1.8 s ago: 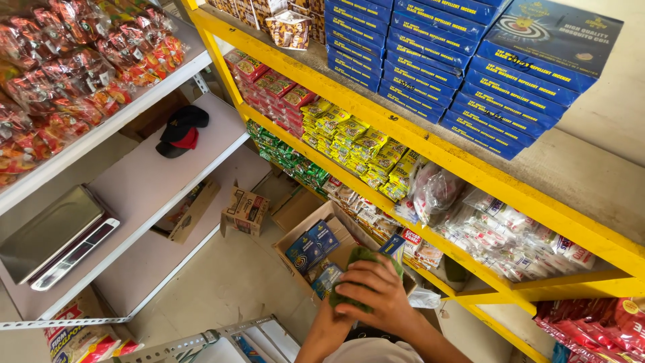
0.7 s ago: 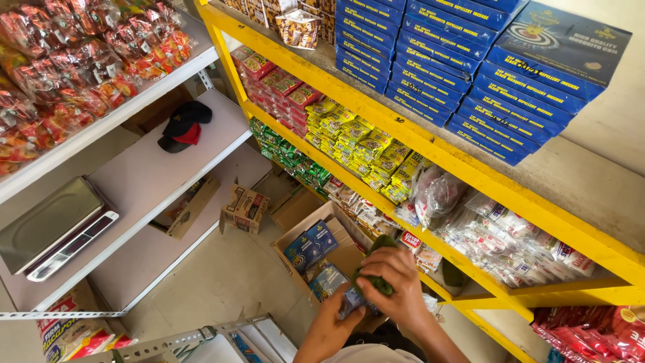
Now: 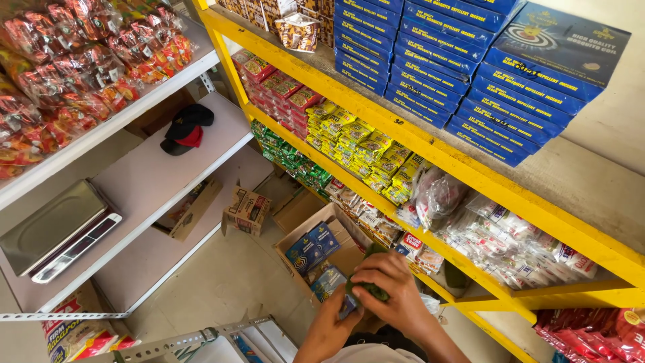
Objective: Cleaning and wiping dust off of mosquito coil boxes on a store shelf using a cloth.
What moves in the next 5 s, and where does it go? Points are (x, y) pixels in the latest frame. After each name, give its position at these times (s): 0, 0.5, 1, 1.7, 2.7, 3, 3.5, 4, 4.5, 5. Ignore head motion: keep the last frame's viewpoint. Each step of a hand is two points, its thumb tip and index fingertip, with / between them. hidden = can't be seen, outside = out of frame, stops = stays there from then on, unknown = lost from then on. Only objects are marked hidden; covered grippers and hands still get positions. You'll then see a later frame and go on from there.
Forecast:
green cleaning cloth: (371, 278) (401, 252) (395, 279) (368, 287) (364, 288) (373, 275) (395, 265) (379, 275) (378, 290) (414, 258)
blue mosquito coil box: (359, 292) (373, 286) (369, 299) (361, 295) (363, 293) (360, 291) (368, 281) (356, 259) (360, 253) (363, 267)
left hand: (360, 312)/(360, 287) (358, 310)/(363, 278) (368, 326)/(372, 285) (359, 322)/(361, 287) (355, 324)/(358, 303) (359, 319)/(363, 295) (359, 315)/(360, 292) (358, 296)/(354, 281) (371, 289)/(366, 268) (367, 309)/(366, 292)
right hand: (353, 291)/(355, 282) (396, 244)/(394, 233) (381, 272)/(384, 264) (360, 298)/(358, 277) (348, 308)/(349, 289) (363, 290)/(362, 271) (400, 252)/(401, 235) (392, 248)/(382, 239) (389, 271)/(370, 266) (426, 237)/(405, 235)

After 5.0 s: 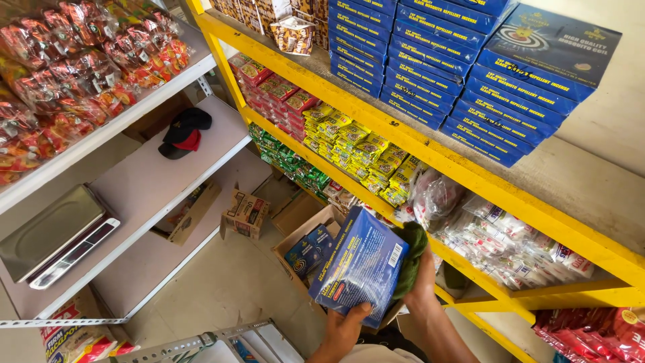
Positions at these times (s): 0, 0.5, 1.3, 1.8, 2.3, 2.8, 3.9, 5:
green cleaning cloth: (410, 257) (381, 263) (366, 289) (389, 255) (374, 273) (385, 268) (388, 265) (459, 306)
blue mosquito coil box: (360, 266) (353, 259) (374, 268) (370, 286) (368, 276) (363, 272) (361, 265) (443, 262)
left hand: (364, 307)/(363, 290) (337, 292)/(350, 274) (338, 296)/(362, 289) (335, 293)/(359, 283) (327, 292)/(352, 275) (322, 291)/(350, 276) (317, 280)/(346, 264) (381, 269)/(412, 253)
right hand: (422, 236)/(401, 235) (393, 269)/(378, 249) (366, 303)/(355, 285) (388, 251)/(385, 236) (369, 278)/(363, 255) (371, 286)/(370, 260) (381, 289)/(375, 266) (397, 304)/(397, 285)

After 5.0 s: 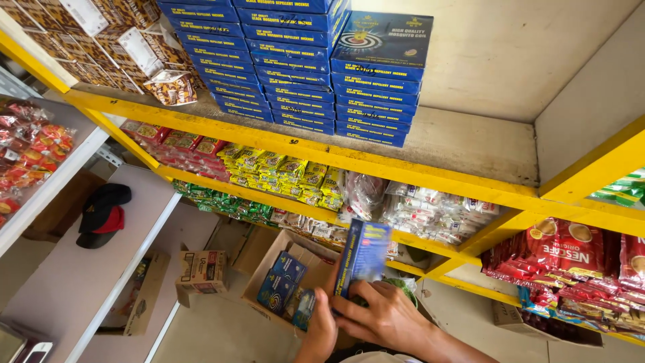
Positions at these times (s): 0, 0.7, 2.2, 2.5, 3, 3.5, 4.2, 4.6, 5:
green cleaning cloth: (395, 294) (414, 290) (408, 124) (418, 116) (413, 116) (418, 141) (394, 199) (382, 187) (377, 172)
blue mosquito coil box: (363, 262) (393, 249) (376, 22) (375, 18) (372, 13) (367, 27) stops
blue mosquito coil box: hidden hidden (346, 261) (346, 261) (346, 261) (346, 261) (346, 261) (346, 261) (324, 140)
left hand: (318, 289)/(346, 259) (380, 301)/(377, 262) (337, 72)/(339, 49) (358, 87)/(352, 52) (367, 86)/(357, 52) (337, 125)/(336, 97) (341, 217)/(338, 206) (339, 195)/(334, 184) (351, 168)/(328, 155)
right hand: (342, 318)/(335, 300) (399, 278)/(401, 250) (410, 107)/(419, 75) (412, 96)/(424, 62) (415, 91)/(412, 52) (420, 121)/(442, 79) (380, 182)/(373, 169) (369, 170)/(369, 161) (363, 153)/(372, 135)

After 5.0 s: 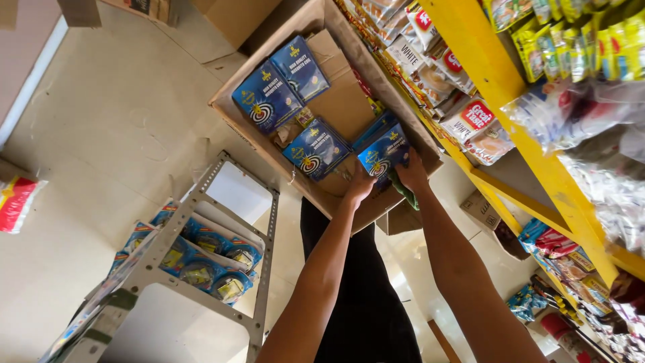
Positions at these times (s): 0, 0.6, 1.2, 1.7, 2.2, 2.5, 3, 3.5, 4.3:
green cleaning cloth: (403, 189) (403, 184) (393, 220) (352, 269) outside outside outside outside outside
blue mosquito coil box: (385, 154) (386, 158) (363, 255) outside outside outside outside outside outside
left hand: (380, 179)/(358, 158) (382, 183)/(358, 153) (354, 234)/(346, 217) (344, 303)/(343, 280) outside/(316, 340) outside outside outside outside
right hand: (395, 165)/(408, 149) (394, 166)/(413, 146) (409, 193)/(413, 189) (350, 256)/(343, 255) outside (320, 362)/(315, 351) outside outside outside

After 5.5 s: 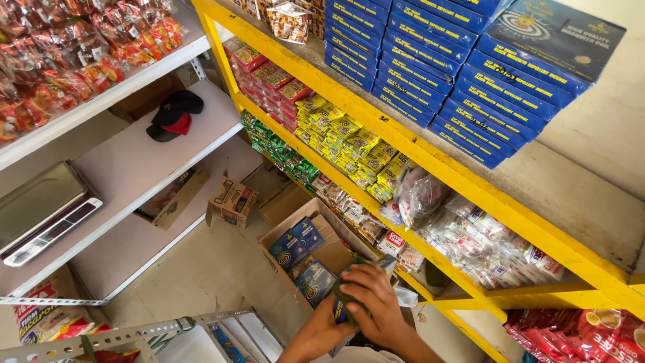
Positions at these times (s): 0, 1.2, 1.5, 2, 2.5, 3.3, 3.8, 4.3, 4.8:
green cleaning cloth: (350, 290) (363, 282) (356, 265) (355, 268) (357, 263) (365, 280) (378, 265) (370, 279) (371, 280)
left hand: (353, 326)/(356, 300) (349, 319)/(355, 285) (347, 322)/(352, 284) (345, 318)/(347, 279) (342, 323)/(342, 281) (355, 318)/(352, 312) (343, 316)/(355, 273) (354, 315)/(360, 284) (357, 315)/(362, 285)
right hand: (345, 305)/(341, 287) (330, 303)/(333, 295) (345, 278)/(347, 274) (346, 274)/(348, 270) (344, 276)/(347, 272) (339, 288)/(346, 277) (373, 266)/(376, 251) (361, 285)/(366, 276) (359, 287)/(365, 282)

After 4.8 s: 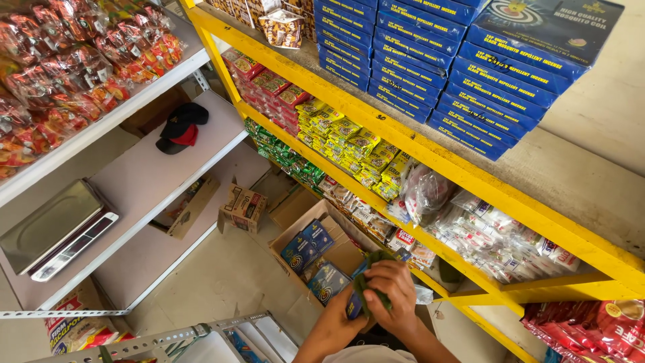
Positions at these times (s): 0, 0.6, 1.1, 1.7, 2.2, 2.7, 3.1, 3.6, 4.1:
green cleaning cloth: (374, 282) (376, 282) (370, 284) (397, 269) (368, 291) (371, 284) (385, 269) (399, 270) (374, 293)
left hand: (364, 317)/(368, 287) (362, 318)/(369, 286) (369, 322)/(371, 292) (362, 316)/(374, 275) (368, 323)/(374, 293) (364, 323)/(371, 291) (362, 328)/(373, 278) (369, 338)/(375, 283) (373, 323)/(372, 302)
right hand: (362, 290)/(368, 284) (365, 288)/(371, 282) (363, 286)/(369, 278) (387, 256)/(391, 256) (346, 302)/(351, 300) (360, 287)/(362, 284) (379, 269)/(379, 266) (399, 256)/(397, 256) (354, 299)/(359, 295)

